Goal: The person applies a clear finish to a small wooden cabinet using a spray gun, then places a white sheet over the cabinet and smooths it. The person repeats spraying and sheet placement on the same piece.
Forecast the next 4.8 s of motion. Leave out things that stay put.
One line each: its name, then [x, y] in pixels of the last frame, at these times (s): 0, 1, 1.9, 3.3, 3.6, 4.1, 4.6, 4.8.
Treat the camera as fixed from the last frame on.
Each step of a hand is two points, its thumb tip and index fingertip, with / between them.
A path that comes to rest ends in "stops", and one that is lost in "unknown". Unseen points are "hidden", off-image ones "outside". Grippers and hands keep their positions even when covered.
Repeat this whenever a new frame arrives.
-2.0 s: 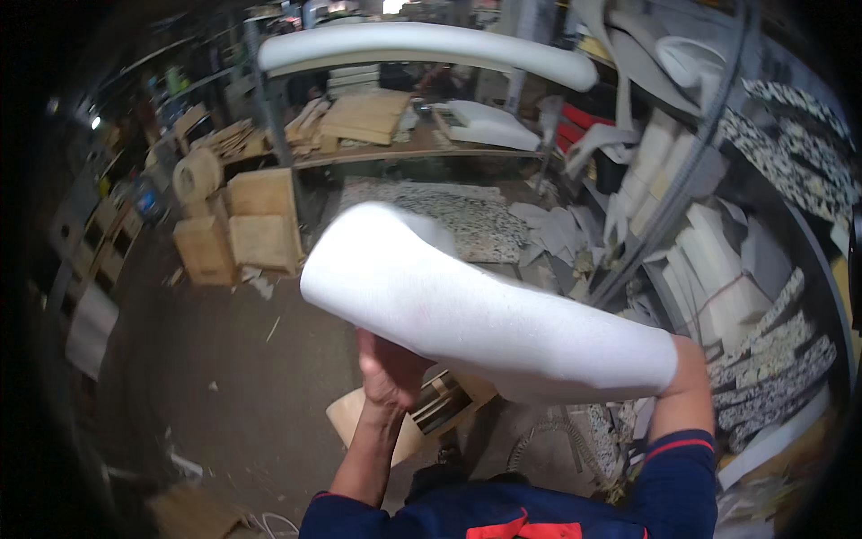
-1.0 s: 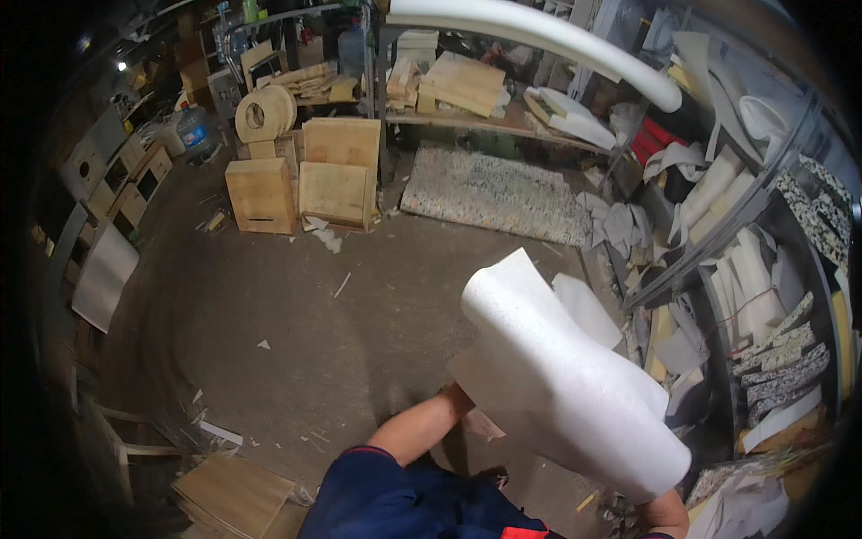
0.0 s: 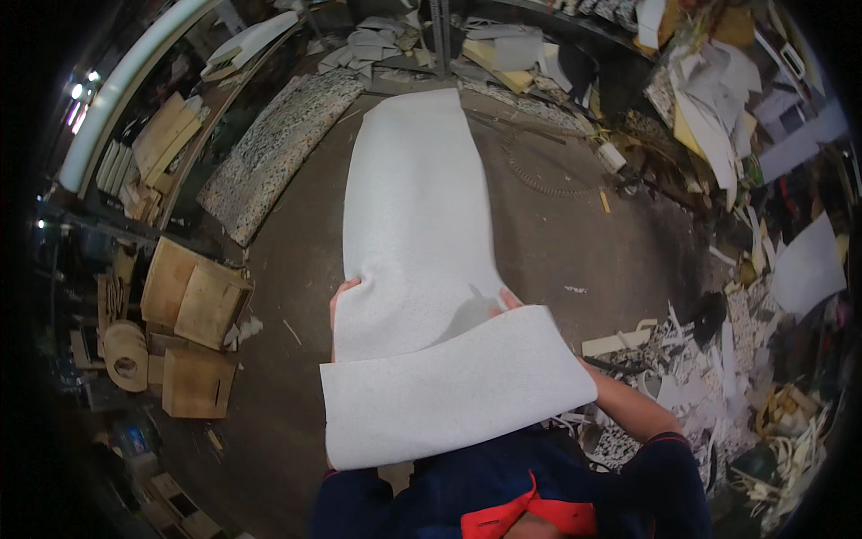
white foam sheet: [424, 290] [401, 296] [408, 265] [416, 282] [409, 275] [400, 264] stops
left hand: [360, 279]/[379, 280] [337, 302]/[349, 296] [346, 339]/[343, 346] [339, 351]/[341, 362] [346, 349]/[346, 357] [345, 347]/[343, 357] [352, 343]/[349, 351] [358, 338]/[354, 347]
right hand: [507, 328]/[504, 292] [490, 331]/[484, 336] [467, 373]/[467, 377] [489, 384]/[489, 383] [483, 380]/[483, 381] [481, 374]/[485, 383] [476, 367]/[479, 376] [473, 360]/[475, 368]

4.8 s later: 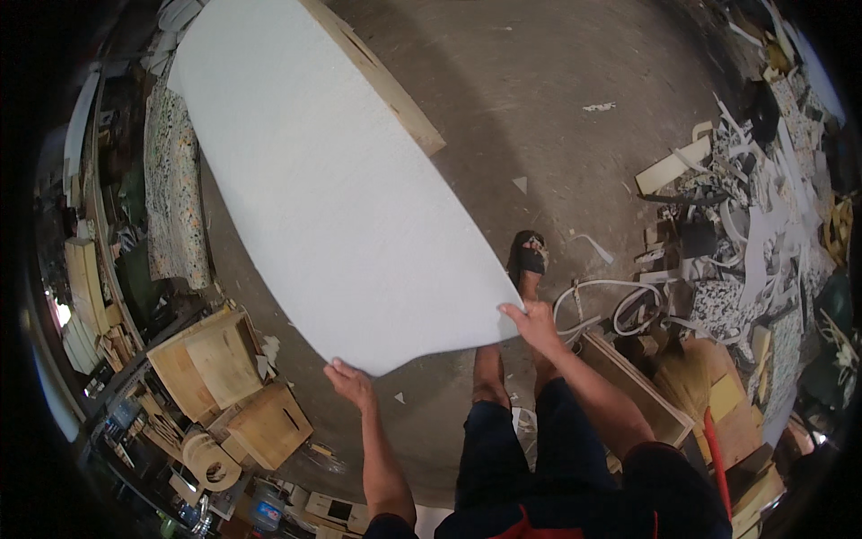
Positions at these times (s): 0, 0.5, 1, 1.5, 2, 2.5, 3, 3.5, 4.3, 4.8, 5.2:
white foam sheet: [330, 202] [360, 174] [363, 151] [315, 90] stops
left hand: [334, 360]/[340, 367] [357, 298]/[362, 304] [358, 245]/[314, 236] [364, 144]/[305, 142] [295, 122]/[257, 148] [295, 128]/[259, 149] [287, 45]/[262, 85] [291, 55]/[264, 91] [298, 63]/[280, 94] [260, 62]/[234, 103] [247, 59]/[225, 100]
right hand: [502, 309]/[511, 312] [486, 222]/[506, 231] [483, 198]/[503, 195] [524, 198]/[527, 187] outside outside [246, 18]/[217, 26] [262, 24]/[231, 35] [330, 51]/[300, 69] [228, 49]/[199, 57] [236, 49]/[204, 60]

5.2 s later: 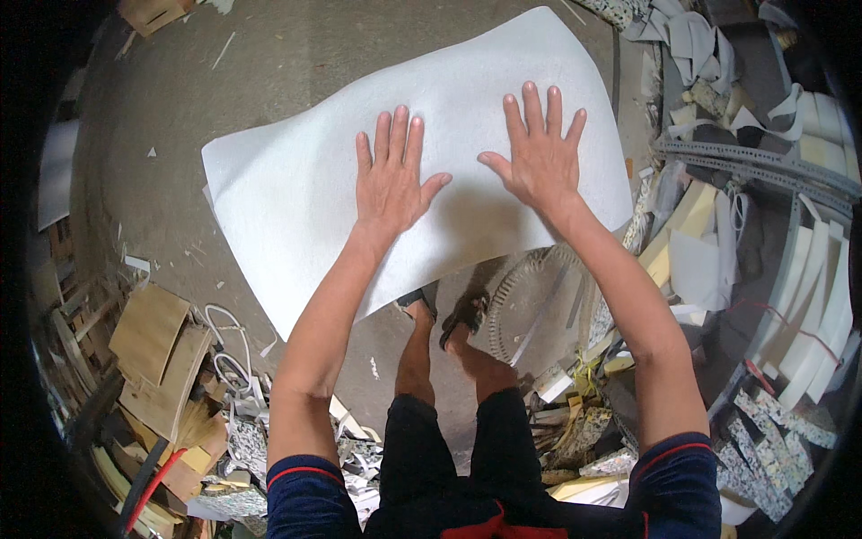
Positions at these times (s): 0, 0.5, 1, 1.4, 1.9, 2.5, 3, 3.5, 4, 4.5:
left hand: [447, 174]/[413, 120] [441, 137]/[416, 96] [450, 143]/[428, 104] [501, 161]/[466, 125] unknown
right hand: [484, 154]/[512, 97] [450, 138]/[460, 82] [490, 102]/[494, 56] [487, 136]/[476, 92] [478, 155]/[475, 101] unknown

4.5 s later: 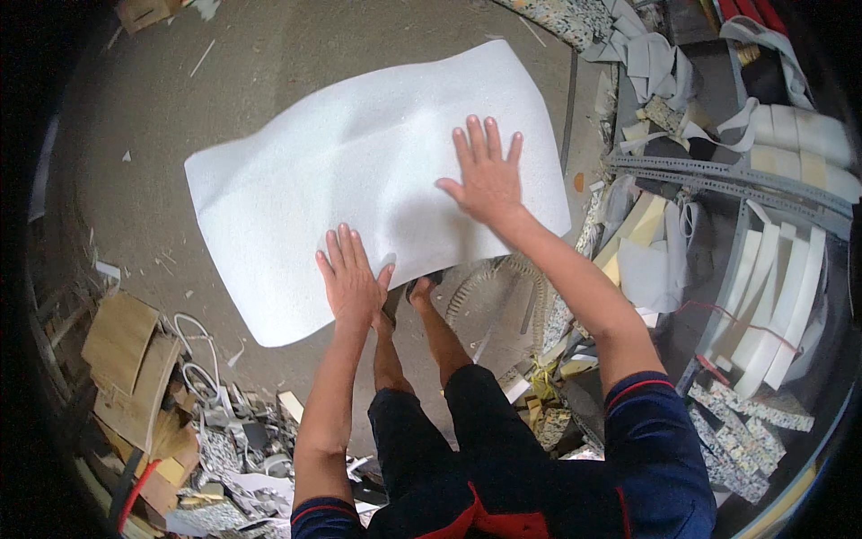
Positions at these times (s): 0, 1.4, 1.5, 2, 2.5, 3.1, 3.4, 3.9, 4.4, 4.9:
left hand: [386, 264]/[350, 234] [385, 264]/[347, 234] [385, 262]/[347, 231] [366, 257]/[330, 222] [239, 257]/[218, 243] [230, 257]/[209, 240] [227, 258]/[207, 240] [223, 258]/[206, 241] [215, 258]/[199, 242] [215, 261]/[198, 244]
right hand: [442, 183]/[460, 133] [472, 226]/[483, 183] [455, 210]/[464, 164] [374, 155]/[398, 108] [227, 228]/[230, 180] [289, 292]/[314, 243] [341, 298]/[359, 255] [479, 259]/[505, 216] [555, 175]/[552, 170] [543, 92]/[533, 106]

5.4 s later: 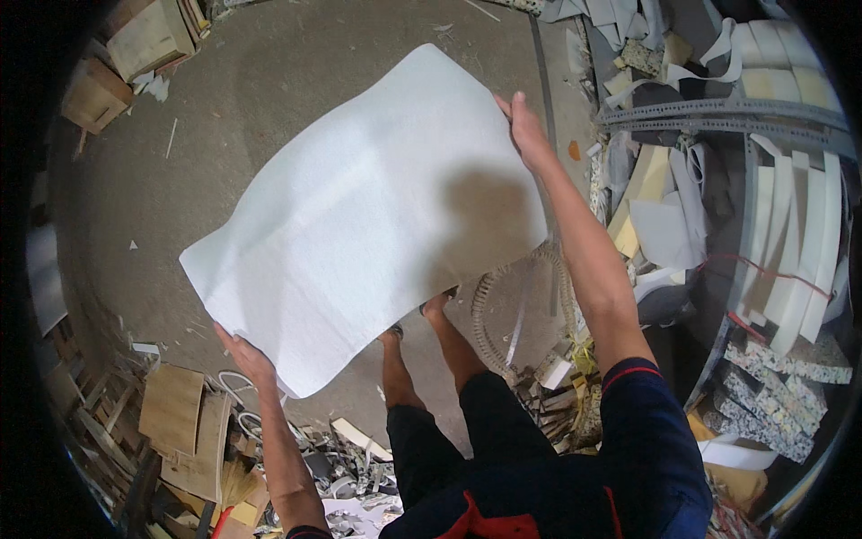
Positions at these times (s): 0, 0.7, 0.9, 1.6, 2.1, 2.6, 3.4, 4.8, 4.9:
white foam sheet: [370, 222] [370, 222] [370, 222] [370, 222] [370, 222] [370, 222] [370, 222] [491, 165] [494, 164]
left hand: [233, 335]/[214, 323] [244, 330]/[223, 318] [248, 330]/[225, 318] [250, 324]/[230, 314] [246, 331]/[224, 318] [247, 327]/[225, 316] [239, 327]/[242, 321] [318, 283]/[332, 285] [322, 279]/[340, 280]
right hand: [513, 92]/[498, 98] [418, 157]/[448, 109] [342, 203]/[363, 149] [237, 310]/[221, 267] [386, 193]/[389, 150] [391, 315]/[402, 267] [292, 357]/[290, 316] [701, 110]/[658, 117] [706, 104]/[664, 115]

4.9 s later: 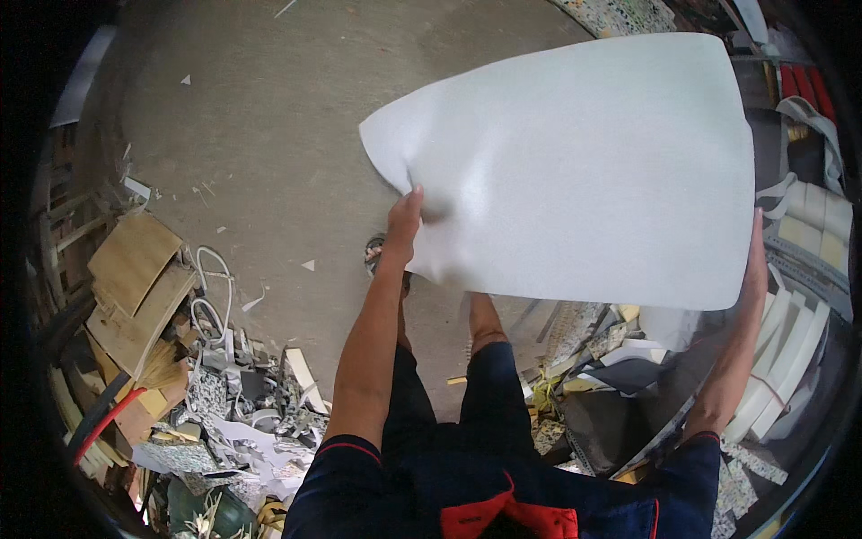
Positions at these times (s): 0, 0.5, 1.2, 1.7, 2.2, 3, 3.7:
white foam sheet: [572, 182] [598, 166] [498, 190] [485, 169] [475, 169] [460, 153] [726, 32]
left hand: [416, 186]/[419, 198] [454, 170]/[447, 187] [345, 292]/[348, 292] [320, 263]/[346, 251] [342, 249]/[366, 248] [354, 271]/[372, 263] unknown
right hand: [759, 205]/[728, 203] [765, 177]/[734, 175] [664, 133]/[632, 146] [665, 124]/[650, 133] [634, 241]/[631, 234] [552, 298]/[554, 294] [538, 312]/[538, 316]

